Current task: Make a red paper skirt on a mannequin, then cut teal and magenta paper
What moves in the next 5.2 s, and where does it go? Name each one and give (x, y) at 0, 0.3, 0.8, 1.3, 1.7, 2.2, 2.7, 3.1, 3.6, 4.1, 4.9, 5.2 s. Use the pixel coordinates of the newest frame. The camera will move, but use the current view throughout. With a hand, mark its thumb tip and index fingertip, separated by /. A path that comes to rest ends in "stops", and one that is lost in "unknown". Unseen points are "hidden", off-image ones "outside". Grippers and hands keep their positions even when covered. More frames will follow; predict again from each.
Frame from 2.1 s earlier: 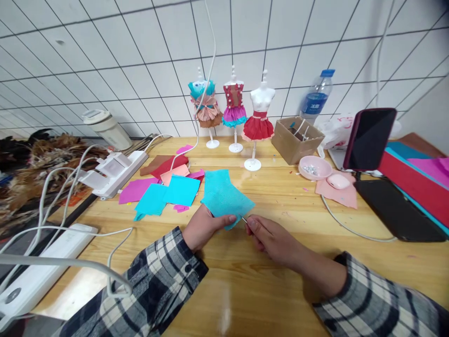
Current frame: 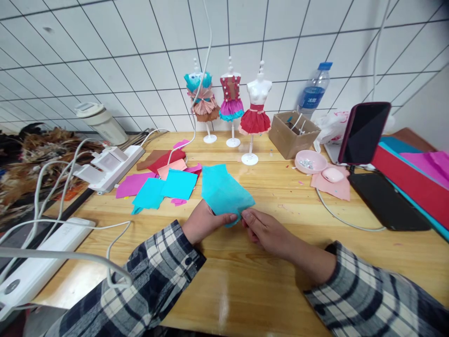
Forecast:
teal crepe paper sheet: (226, 193) (227, 193) (227, 193) (226, 194) (227, 194) (228, 197) (229, 197) (228, 200) (226, 200) (226, 201) (228, 205) (230, 204)
left hand: (241, 217)/(237, 205) (242, 218)/(239, 208) (243, 221)/(241, 205) (243, 222)/(241, 206) (244, 226)/(244, 210) (230, 207)/(238, 199) (235, 212)/(236, 200) (238, 217)/(236, 204) (240, 219)/(237, 203) (241, 222)/(240, 206) (243, 229)/(244, 212) (242, 225)/(244, 205)

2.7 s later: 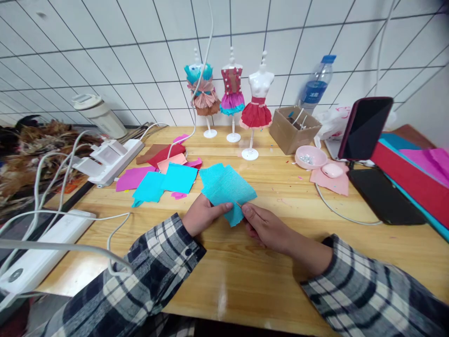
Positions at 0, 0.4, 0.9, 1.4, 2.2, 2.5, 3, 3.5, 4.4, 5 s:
left hand: (235, 204)/(236, 194) (237, 209)/(235, 197) (239, 212)/(236, 196) (240, 215)/(240, 200) (243, 221)/(244, 205) (242, 217)/(243, 198) (238, 207)/(233, 192) (241, 213)/(239, 200) (238, 206)/(234, 193) (239, 209)/(236, 196)

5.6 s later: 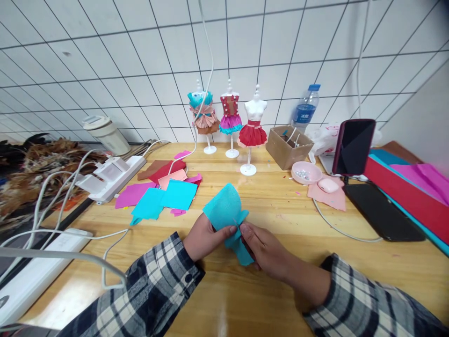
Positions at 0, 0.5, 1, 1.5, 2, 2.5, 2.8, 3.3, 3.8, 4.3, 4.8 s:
small metal snips: (242, 237) (241, 236) (240, 235) (241, 236) (242, 238) (240, 227) (243, 239) (244, 239) (242, 230) stops
left hand: (239, 228)/(238, 214) (240, 231)/(238, 217) (231, 219)/(235, 207) (235, 225)/(237, 212) (236, 228)/(241, 216) (240, 229)/(242, 215) (233, 219)/(232, 205) (234, 218)/(228, 199) (233, 220)/(229, 197) (235, 224)/(231, 202) (236, 225)/(231, 202)

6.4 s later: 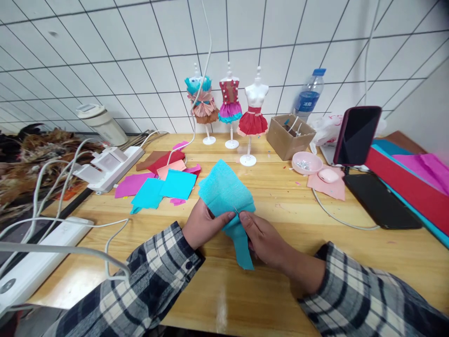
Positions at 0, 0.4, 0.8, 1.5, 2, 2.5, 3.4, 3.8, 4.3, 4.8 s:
left hand: (237, 212)/(228, 190) (238, 214)/(229, 191) (238, 214)/(231, 194) (231, 211)/(227, 192) (236, 218)/(235, 203) (238, 219)/(236, 204) (232, 214)/(231, 202) (232, 213)/(230, 202) (231, 213)/(229, 199) (236, 219)/(236, 208)

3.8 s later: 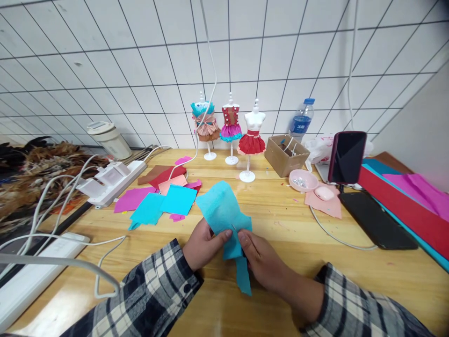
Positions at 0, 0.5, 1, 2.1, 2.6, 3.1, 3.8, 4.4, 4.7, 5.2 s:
teal crepe paper sheet: (227, 219) (227, 218) (227, 220) (233, 219) (234, 221) (234, 224) stops
left hand: (233, 231)/(230, 219) (232, 231)/(230, 216) (237, 237)/(237, 226) (234, 228)/(234, 216) (234, 229)/(235, 217) (230, 223)/(228, 205) (237, 231)/(230, 209) (234, 226)/(229, 207) (239, 233)/(234, 208) (237, 228)/(231, 210)

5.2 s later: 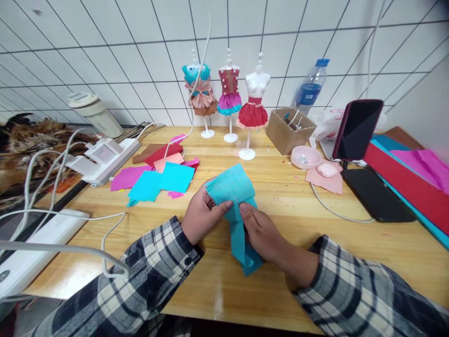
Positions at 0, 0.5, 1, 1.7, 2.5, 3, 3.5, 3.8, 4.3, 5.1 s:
small metal snips: (239, 206) (237, 204) (239, 203) (238, 205) (238, 206) (237, 207) (236, 205) (238, 205) (237, 215) (236, 219)
left hand: (235, 202)/(228, 186) (236, 202)/(228, 181) (236, 204)/(228, 177) (236, 204)/(226, 175) (236, 203)/(225, 174) (234, 201)/(224, 172) (236, 204)/(228, 174) (238, 205)/(227, 175) stops

